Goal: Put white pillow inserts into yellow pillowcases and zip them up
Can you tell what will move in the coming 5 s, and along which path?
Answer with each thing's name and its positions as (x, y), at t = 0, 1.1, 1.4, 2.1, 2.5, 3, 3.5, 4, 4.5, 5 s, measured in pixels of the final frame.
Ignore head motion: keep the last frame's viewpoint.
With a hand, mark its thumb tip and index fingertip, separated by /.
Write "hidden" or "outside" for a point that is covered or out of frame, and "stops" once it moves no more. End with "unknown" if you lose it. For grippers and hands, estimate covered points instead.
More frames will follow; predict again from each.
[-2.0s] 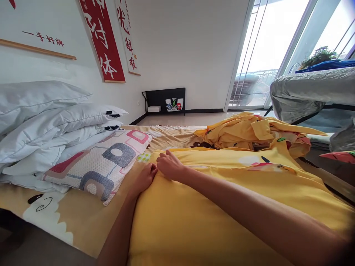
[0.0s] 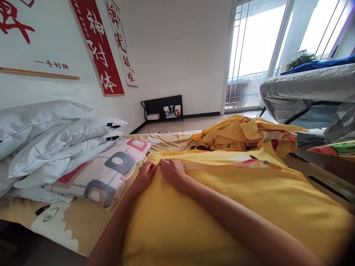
right hand: (162, 166)/(161, 168) (163, 168)/(165, 171) (164, 167)/(164, 170) (161, 168)/(163, 170) (158, 168)/(159, 170) (157, 169)/(157, 170) stops

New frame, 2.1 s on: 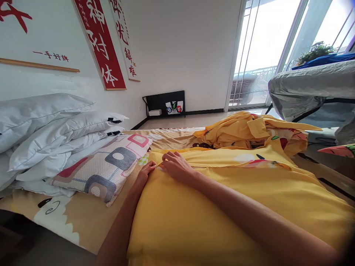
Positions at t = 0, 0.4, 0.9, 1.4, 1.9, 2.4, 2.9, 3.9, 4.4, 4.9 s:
pillow in yellow rabbit-and-carrot pillowcase: (226, 209) (225, 209) (226, 210) (226, 210) (227, 211) (228, 212) (226, 212) (217, 208) stops
left hand: (157, 166)/(154, 169) (157, 167)/(155, 170) (157, 167)/(154, 170) (156, 167)/(154, 169) (155, 168)/(153, 170) (155, 169)/(154, 170) (155, 168)/(153, 170) (154, 163)/(151, 167) (159, 165)/(156, 168) (223, 160)/(221, 164)
right hand: (162, 166)/(164, 168) (159, 165)/(160, 167) (158, 167)/(158, 167) stops

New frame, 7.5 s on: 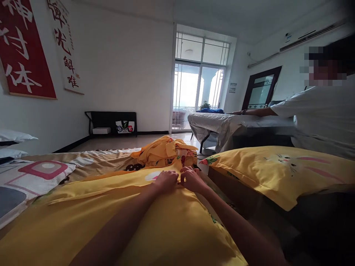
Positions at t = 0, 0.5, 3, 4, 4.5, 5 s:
pillow in yellow rabbit-and-carrot pillowcase: (128, 220) (116, 216) hidden (97, 181) (92, 180) (103, 213)

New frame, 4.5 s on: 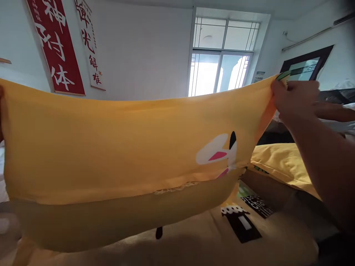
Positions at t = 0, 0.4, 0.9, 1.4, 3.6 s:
pillow in yellow rabbit-and-carrot pillowcase: (133, 163) (142, 190) (153, 183) (152, 191) (153, 157)
right hand: (271, 82)/(275, 99) (228, 114)/(231, 122) (212, 119)/(214, 127) (181, 151)/(180, 149) (243, 138)/(241, 138)

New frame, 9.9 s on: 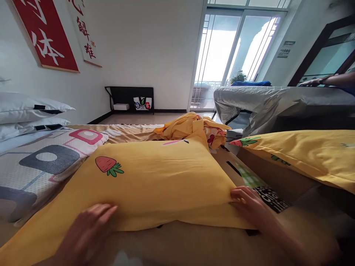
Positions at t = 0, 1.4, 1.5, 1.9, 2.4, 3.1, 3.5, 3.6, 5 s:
pillow in yellow rabbit-and-carrot pillowcase: (153, 185) (153, 182) (153, 183) (149, 183) (149, 184) stops
left hand: (106, 226)/(116, 210) (124, 195)/(131, 200) (128, 197)/(129, 205) (169, 208)/(165, 196) (182, 185)/(178, 192) (181, 193)/(186, 186) (181, 194)/(186, 186) (181, 193)/(186, 186) (161, 177)/(162, 182)
right hand: (230, 202)/(232, 200) (205, 197)/(213, 201) (210, 196)/(218, 201) (204, 183)/(204, 185) (231, 185)/(231, 183) (228, 175)/(228, 180) (218, 181)/(219, 179) (213, 182)/(217, 183) (206, 176)/(211, 177)

